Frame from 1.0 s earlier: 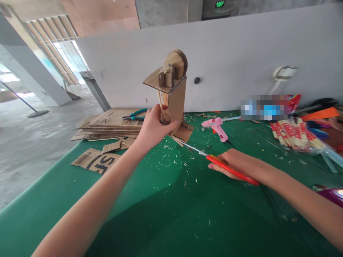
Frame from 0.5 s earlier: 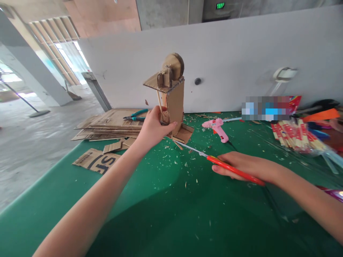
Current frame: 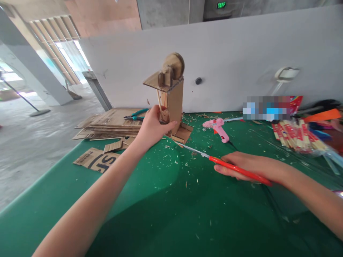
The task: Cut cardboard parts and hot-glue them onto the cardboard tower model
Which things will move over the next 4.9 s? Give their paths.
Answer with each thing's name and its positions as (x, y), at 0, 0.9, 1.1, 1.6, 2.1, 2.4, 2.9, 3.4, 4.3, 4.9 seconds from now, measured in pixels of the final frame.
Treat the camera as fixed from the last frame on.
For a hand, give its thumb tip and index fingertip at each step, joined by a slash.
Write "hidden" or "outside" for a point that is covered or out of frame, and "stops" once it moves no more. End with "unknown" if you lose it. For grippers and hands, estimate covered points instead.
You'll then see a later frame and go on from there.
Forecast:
cardboard tower model: (172, 101) (171, 100) (172, 102) (169, 106) (169, 116) (168, 116) (171, 119) (177, 121) stops
red and yellow scissors: (217, 160) (216, 160) (215, 161) (217, 169) (228, 162) (251, 160) (272, 153) (256, 144) stops
right hand: (214, 170)/(230, 174) (210, 169)/(228, 172) (209, 171)/(226, 173) (216, 181)/(228, 176) (229, 167)/(237, 159) (253, 164)/(267, 172) (271, 160)/(282, 168) (227, 148)/(235, 153) (187, 149)/(186, 153) (187, 150)/(185, 151)

